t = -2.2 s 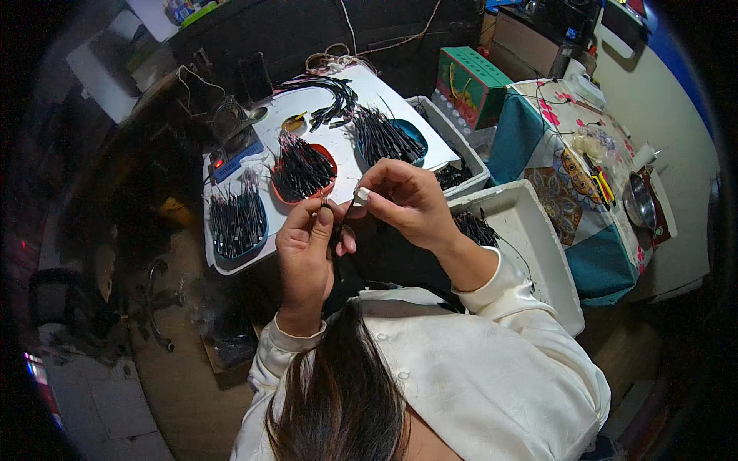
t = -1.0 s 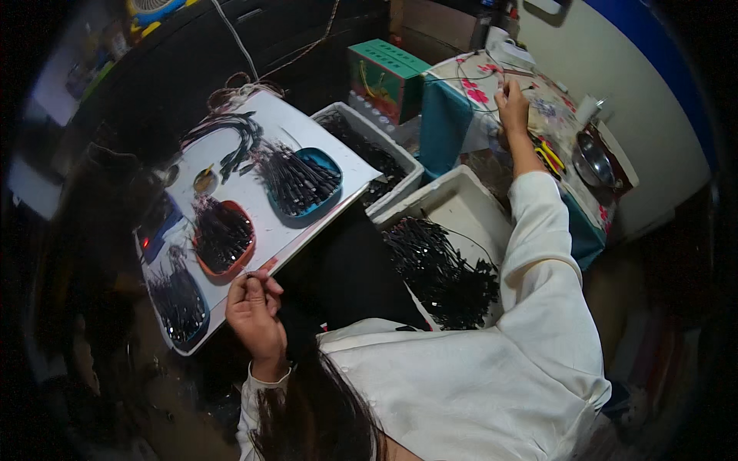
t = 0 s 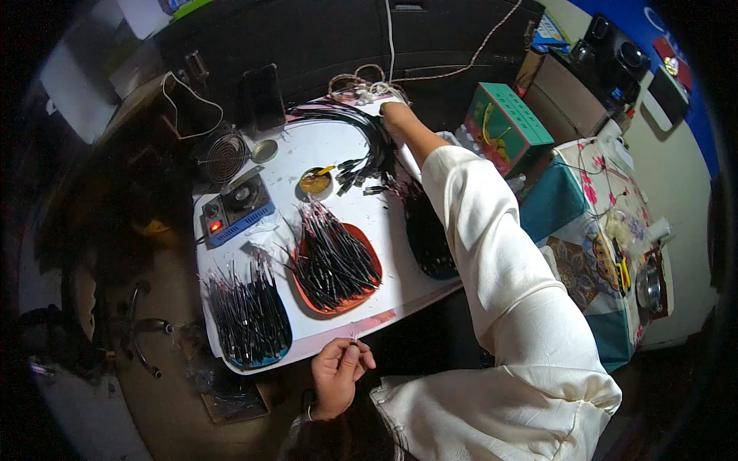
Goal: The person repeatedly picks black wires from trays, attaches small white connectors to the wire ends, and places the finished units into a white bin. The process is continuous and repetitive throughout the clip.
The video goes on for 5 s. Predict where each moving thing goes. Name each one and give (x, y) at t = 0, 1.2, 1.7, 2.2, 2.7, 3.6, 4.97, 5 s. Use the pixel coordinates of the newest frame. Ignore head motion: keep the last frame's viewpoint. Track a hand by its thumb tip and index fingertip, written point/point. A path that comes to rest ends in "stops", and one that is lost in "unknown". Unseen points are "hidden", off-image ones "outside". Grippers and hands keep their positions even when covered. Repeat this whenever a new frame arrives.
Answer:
black cable with stripped wire ends: (353, 342) (378, 354) (425, 380) (422, 378) (428, 376) (445, 390) (436, 398) (436, 398)
left hand: (353, 345)/(363, 346) (322, 282)/(344, 285) (406, 395)/(416, 390) (421, 380)/(427, 366) (424, 378)/(428, 360) (441, 394)/(450, 388) (433, 400)/(435, 405) (433, 400)/(435, 405)
right hand: (387, 120)/(385, 117) (430, 395)/(419, 392) (466, 329)/(451, 314) (442, 375)/(440, 365) (453, 375)/(446, 361) (460, 382)/(442, 373) (453, 391)/(453, 387) (452, 391)/(453, 388)

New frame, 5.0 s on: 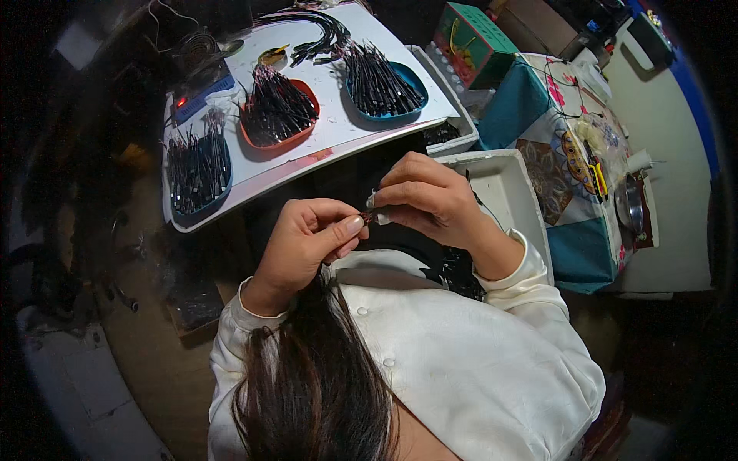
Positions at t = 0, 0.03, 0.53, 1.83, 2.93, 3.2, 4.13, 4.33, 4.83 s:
black cable with stripped wire ends: (364, 219) (364, 219) (363, 215) (341, 235) (354, 248) (355, 243) (345, 200) (331, 171) (227, 128)
left hand: (359, 219)/(366, 232) (359, 219)/(365, 232) (355, 223)/(357, 210) (328, 228)/(341, 224) (350, 246)/(355, 241) (342, 240)/(356, 236) (339, 204)/(347, 202) (320, 164)/(326, 162) (262, 62)/(260, 60)
right hand: (387, 218)/(381, 199) (385, 217)/(381, 200) (379, 215)/(374, 211) (377, 216)/(371, 192) (373, 244)/(367, 242) (372, 246)/(369, 228) (354, 195)/(357, 192) (351, 166)/(348, 157) (337, 188)/(333, 175)

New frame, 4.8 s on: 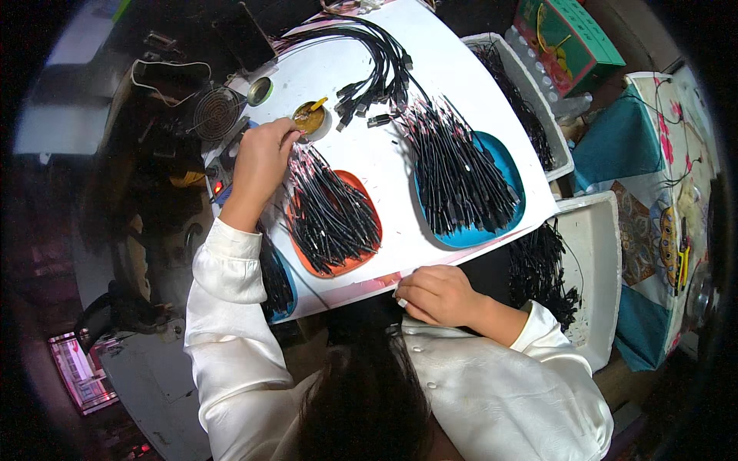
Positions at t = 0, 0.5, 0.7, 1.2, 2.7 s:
black cable with stripped wire ends: (277, 236) (282, 247) (282, 248) (279, 255) (284, 267)
left hand: (296, 132)/(293, 128) (301, 128)/(300, 121) (301, 127)/(300, 121) (229, 153)/(228, 152) (136, 216)/(132, 196)

